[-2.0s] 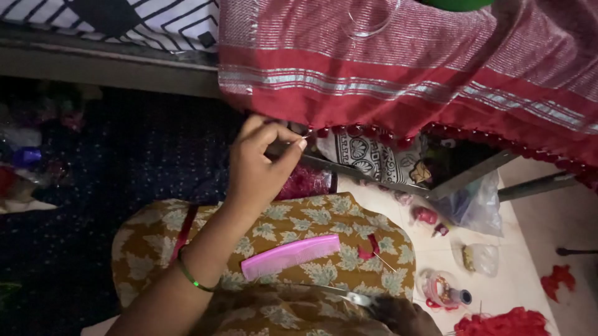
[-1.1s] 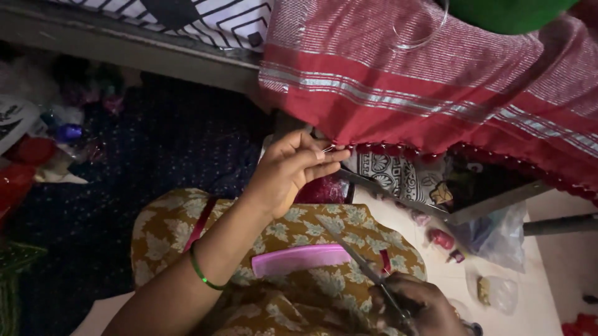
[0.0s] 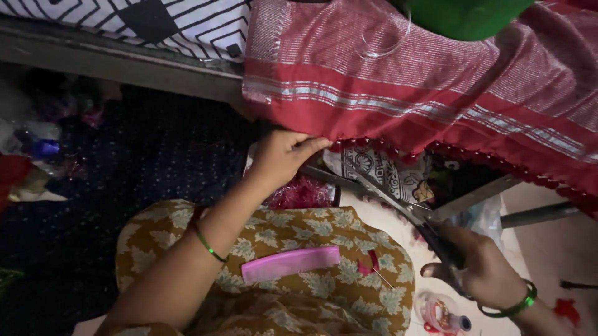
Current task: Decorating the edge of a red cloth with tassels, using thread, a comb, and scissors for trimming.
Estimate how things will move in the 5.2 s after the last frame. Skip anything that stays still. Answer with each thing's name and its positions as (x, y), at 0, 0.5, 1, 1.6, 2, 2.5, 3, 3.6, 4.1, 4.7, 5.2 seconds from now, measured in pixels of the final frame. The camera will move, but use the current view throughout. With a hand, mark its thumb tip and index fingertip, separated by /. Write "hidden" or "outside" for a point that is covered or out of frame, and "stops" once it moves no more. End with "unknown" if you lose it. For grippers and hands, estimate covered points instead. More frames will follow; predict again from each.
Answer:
black-handled scissors: (419, 224) (383, 191) (367, 193) (350, 305) (355, 306) (366, 309) stops
red cloth with silver stripes: (406, 95) (398, 100) (369, 113) (369, 113) (369, 113) (407, 114) (409, 112) (402, 108) (405, 99) (413, 104) (434, 104)
red thread skein with needle: (313, 155) (310, 160) (282, 205) (254, 250) (250, 252) (352, 211) (372, 267) (299, 172) (300, 182) (293, 183) (324, 186)
left hand: (324, 144)/(318, 148) (310, 162)/(312, 160) (305, 162)/(310, 163) (253, 270)/(260, 271) (244, 271)/(252, 273) (319, 163)/(321, 145) (316, 138)/(328, 148) (289, 149)/(297, 148) (300, 156)/(301, 153) (303, 152)/(310, 156) (311, 162)/(316, 166)
right hand: (423, 274)/(428, 237) (398, 235)/(409, 210) (381, 230)/(394, 211) (389, 327)/(375, 315) (278, 248)/(260, 236) (377, 219)/(379, 208) (395, 272)/(401, 261) (313, 178)/(311, 178) (312, 171)/(312, 170) (314, 170)/(313, 161) (344, 169)/(350, 157)

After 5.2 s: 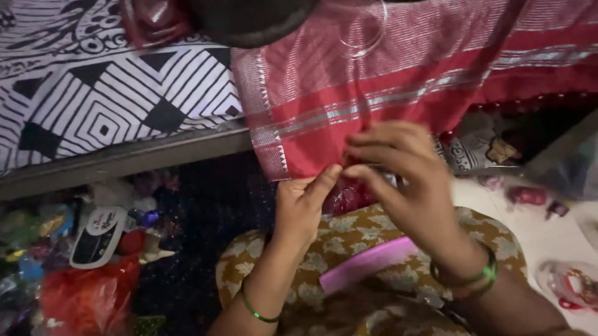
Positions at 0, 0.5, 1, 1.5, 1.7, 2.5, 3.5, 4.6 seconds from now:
pink comb: (367, 263) (367, 263) (367, 263) (367, 263) (367, 263) (367, 263) (405, 172) (360, 284)
red cloth with silver stripes: (397, 89) (403, 83) (392, 89) (390, 91) (399, 93) (409, 98) (393, 110) (390, 90)
red thread skein with needle: (342, 191) (336, 184) (346, 150) (377, 133) (372, 198) (345, 186) (329, 168) (343, 188)
left hand: (331, 169)/(339, 170) (327, 158)/(342, 158) (326, 154)/(340, 155) (330, 177)/(336, 170) (321, 177)/(325, 168) (333, 177)/(325, 173) (334, 155)/(341, 159) (333, 180)/(345, 181)
right hand: (356, 169)/(357, 156) (360, 149)/(364, 148) (382, 89)/(391, 95) (470, 45)/(472, 44) (462, 174)/(462, 175) (349, 158)/(344, 158) (396, 191)/(384, 177) (369, 214)/(362, 203)

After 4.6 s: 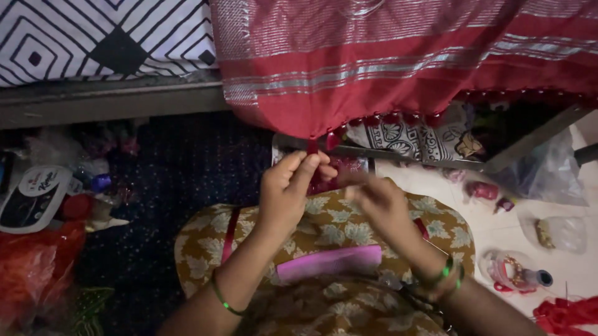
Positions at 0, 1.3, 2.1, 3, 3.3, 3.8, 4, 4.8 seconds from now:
red cloth with silver stripes: (388, 63) (407, 60) (398, 53) (398, 49) (392, 58) (390, 61) (389, 59) (379, 62)
red thread skein with needle: (322, 168) (330, 166) (316, 160) hidden hidden hidden hidden (309, 159)
thin silver thread piece: hidden hidden hidden hidden hidden hidden (389, 17) (336, 113)
left hand: (314, 158)/(325, 160) (329, 144)/(333, 142) (310, 148)/(321, 144) (326, 139)/(333, 137) (326, 140)/(329, 137) (327, 139)/(329, 137) (325, 139)/(328, 137) (298, 134)/(307, 132)
right hand: (345, 197)/(339, 186) (334, 178)/(325, 195) (327, 130)/(308, 134) (409, 34)/(412, 43) (397, 6)/(407, 12) (405, 7)/(409, 15) (405, 26)/(405, 28) (438, 208)/(425, 199)

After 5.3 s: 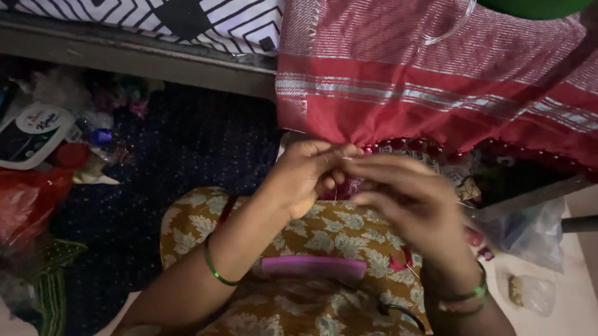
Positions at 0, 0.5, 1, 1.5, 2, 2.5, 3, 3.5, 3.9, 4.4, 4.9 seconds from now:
red cloth with silver stripes: (430, 89) (421, 86) (425, 87) (431, 91) (466, 88) (481, 87) (467, 93) (476, 95) (484, 93) (461, 93) (465, 90)
thin silver thread piece: (344, 163) (346, 195) (349, 188) (333, 180) (363, 147) (328, 124) (343, 152) (336, 145) (353, 140) (344, 161) (338, 141)
left hand: (344, 151)/(352, 154) (335, 141)/(344, 145) (343, 144)/(346, 147) (343, 142)/(343, 145) (353, 159)/(350, 161) (333, 138)/(336, 134) (340, 153)/(341, 152) (340, 154)/(336, 145) (344, 152)/(342, 145) (339, 157)/(336, 148) (332, 152)/(328, 147)
right hand: (362, 196)/(359, 172) (370, 228)/(365, 186) (383, 220)/(381, 190) (398, 208)/(400, 183) (379, 142)/(377, 136) (330, 116)/(323, 113) (354, 147)/(351, 136) (355, 140)/(340, 130) (358, 130)/(358, 116) (366, 166)/(352, 154) (344, 135)/(338, 123)

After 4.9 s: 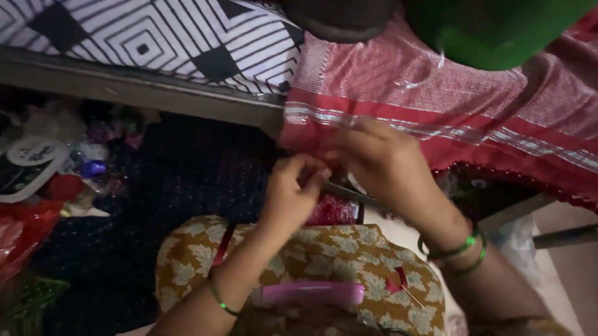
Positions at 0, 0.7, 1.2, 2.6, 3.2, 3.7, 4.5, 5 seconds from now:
red cloth with silver stripes: (437, 119) (431, 117) (429, 116) (427, 117) (428, 113) (428, 116) (421, 115) (428, 114)
red thread skein with needle: hidden (322, 192) (328, 196) (331, 194) (337, 177) stops
thin silver thread piece: (329, 164) (334, 178) (334, 169) (342, 175) (342, 169) (337, 171) (351, 175) (333, 158)
left hand: (322, 174)/(319, 170) (321, 159)/(319, 167) (330, 171)/(324, 168) (337, 182)/(335, 178) (338, 190)/(336, 180) (329, 168)/(322, 169) (341, 173)/(343, 165) (331, 168)/(326, 165)
right hand: (334, 160)/(329, 149) (346, 169)/(343, 170) (343, 170)/(340, 168) (349, 179)/(351, 168) (345, 182)/(347, 177) (357, 179)/(346, 167) (362, 171)/(362, 162) (347, 171)/(339, 153)

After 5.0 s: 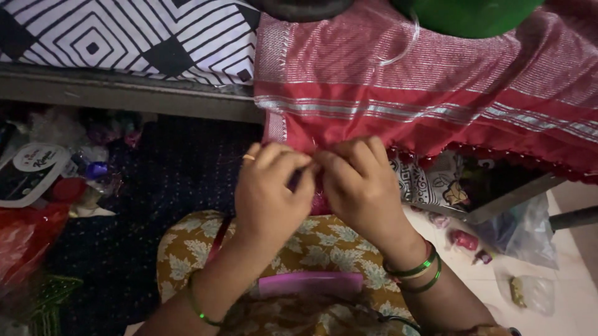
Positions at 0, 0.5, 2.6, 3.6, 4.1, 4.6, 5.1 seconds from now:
black-handled scissors: (383, 319) (383, 319) (415, 299) (429, 227) (399, 201) (386, 196) (407, 295)
red cloth with silver stripes: (411, 101) (411, 103) (394, 97) (403, 102) (411, 108) (408, 110) (406, 107)
red thread skein with needle: (322, 174) (322, 174) (302, 184) (308, 166) (315, 171) (311, 180) (298, 195)
thin silver thread piece: (315, 154) (343, 173) (312, 151) hidden hidden hidden hidden
left hand: (314, 165)/(309, 162) (334, 175)/(329, 171) (306, 157)/(300, 157) (315, 153)/(315, 164) (311, 174)/(316, 171) (305, 176)/(313, 178) (292, 184)/(299, 184)
right hand: (330, 167)/(318, 150) (353, 176)/(353, 166) (418, 335)/(419, 319) (437, 278)/(439, 249) (407, 252)/(420, 219) (395, 240)/(406, 215) (416, 317)/(404, 302)

